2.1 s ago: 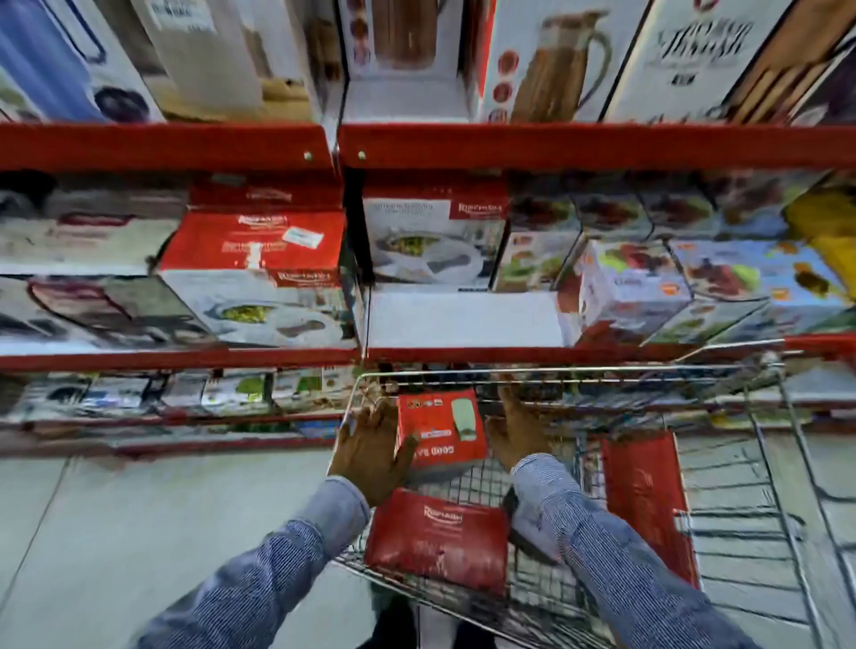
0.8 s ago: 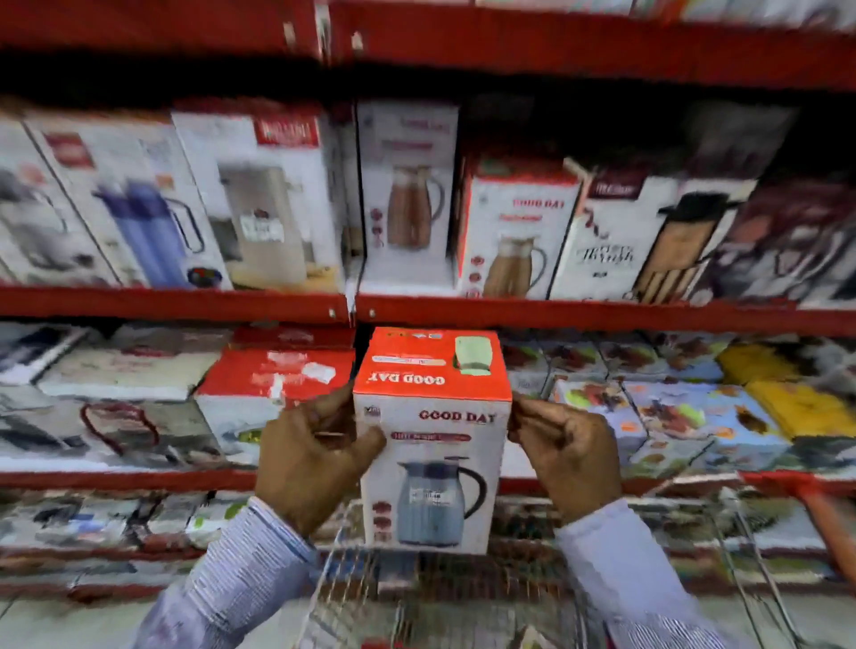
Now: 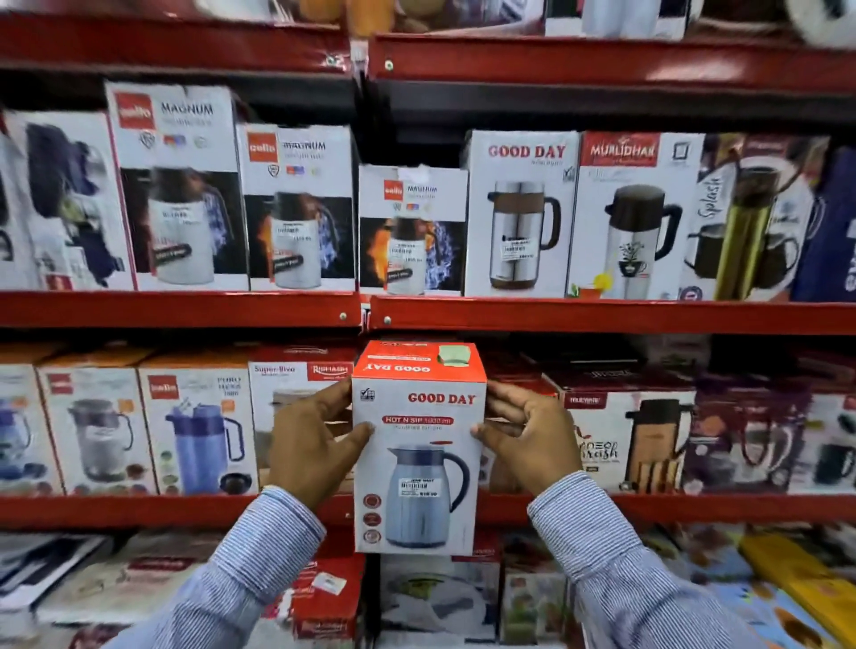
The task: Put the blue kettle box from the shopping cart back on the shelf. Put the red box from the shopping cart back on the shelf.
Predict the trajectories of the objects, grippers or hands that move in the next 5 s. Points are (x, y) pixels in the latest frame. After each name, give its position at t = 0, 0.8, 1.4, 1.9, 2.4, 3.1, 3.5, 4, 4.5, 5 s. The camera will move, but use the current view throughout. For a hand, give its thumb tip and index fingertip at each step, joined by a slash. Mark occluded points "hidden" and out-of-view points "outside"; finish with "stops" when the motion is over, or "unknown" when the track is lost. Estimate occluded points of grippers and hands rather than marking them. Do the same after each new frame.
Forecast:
Good Day blue kettle box: (417, 448) (414, 415) (417, 414) (415, 421) stops
red Rishabh casserole box: outside outside outside outside outside outside outside outside (448, 615) (442, 622)
left hand: (371, 429)/(365, 377) (373, 395)/(364, 354) (371, 396)/(378, 363) (417, 532)/(401, 461) outside outside outside (410, 647)/(385, 611) (408, 603)/(378, 580) (414, 620)/(380, 600)
right hand: (475, 436)/(479, 382) (459, 392)/(462, 355) (458, 400)/(459, 370) (463, 512)/(480, 450) outside outside outside (560, 644)/(548, 626) (526, 606)/(506, 573) (514, 619)/(497, 598)

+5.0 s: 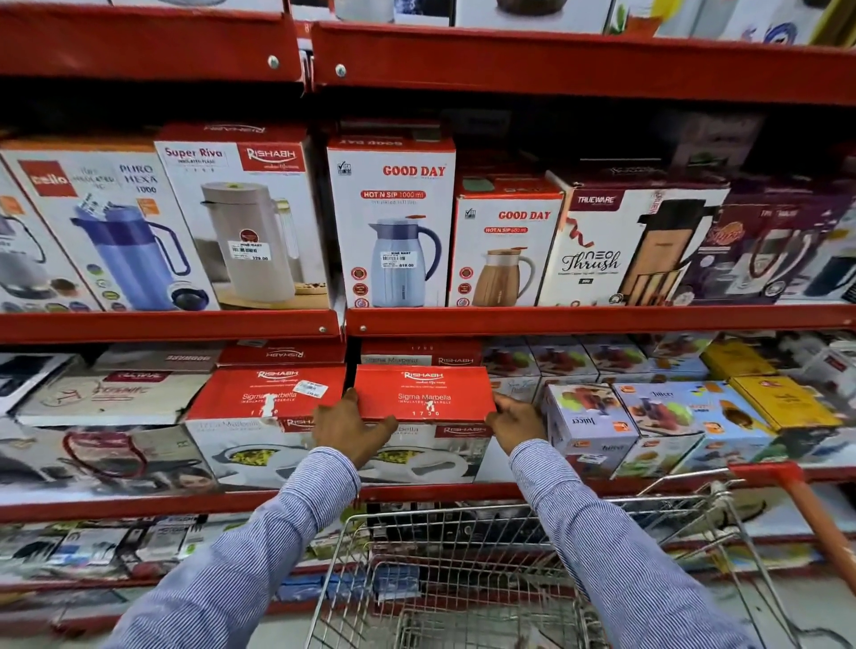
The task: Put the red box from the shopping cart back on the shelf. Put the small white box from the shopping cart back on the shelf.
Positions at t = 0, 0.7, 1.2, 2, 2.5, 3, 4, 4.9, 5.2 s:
small white juicer box: (542, 640) (542, 640) (542, 640) (584, 641) (613, 545) (604, 461) (567, 417) (566, 419) (559, 412)
left hand: (396, 418)/(363, 403) (396, 454)/(372, 403) (481, 622)/(462, 574) outside (527, 535)/(521, 519) (531, 462)/(515, 440) (511, 449)/(500, 433) (529, 432)/(515, 397) (514, 453)/(507, 395)
right hand: (491, 415)/(476, 399) (487, 420)/(486, 394) (570, 606)/(574, 600) outside (594, 533)/(587, 516) (586, 458)/(581, 447) (568, 439)/(563, 423) (559, 443)/(542, 377) (553, 446)/(536, 386)

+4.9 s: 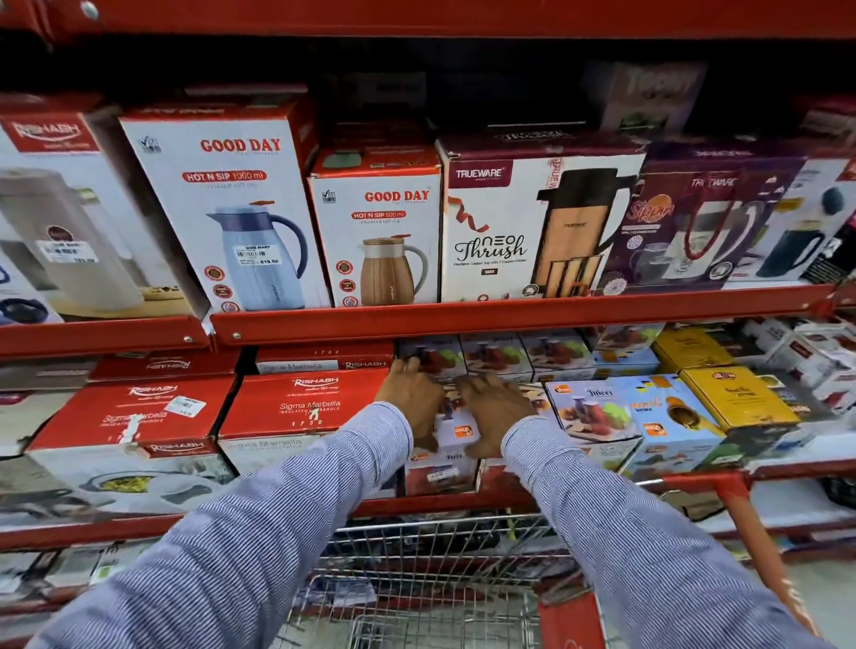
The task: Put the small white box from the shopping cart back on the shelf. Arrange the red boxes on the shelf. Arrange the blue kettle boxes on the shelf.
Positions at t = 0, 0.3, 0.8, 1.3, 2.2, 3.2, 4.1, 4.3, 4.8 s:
red Rishabh casserole box: (297, 426) (297, 426) (297, 426) (297, 426) (307, 436) (295, 446) (264, 432) stops
small white juicer box: (443, 442) (442, 431) (444, 432) (440, 433) (323, 450) stops
left hand: (436, 445)/(426, 404) (419, 469)/(422, 400) (417, 463)/(434, 391) (440, 447)/(437, 398) (254, 479)/(233, 461) (226, 461)/(215, 441) (212, 269)/(163, 223) (208, 267)/(163, 222) (203, 266)/(158, 224)
right hand: (470, 456)/(458, 380) (466, 459)/(455, 389) (468, 464)/(462, 390) (465, 463)/(466, 391) (357, 461)/(358, 430) (373, 442)/(398, 408) (274, 202)/(300, 154) (275, 206)/(291, 154) (265, 206)/(287, 154)

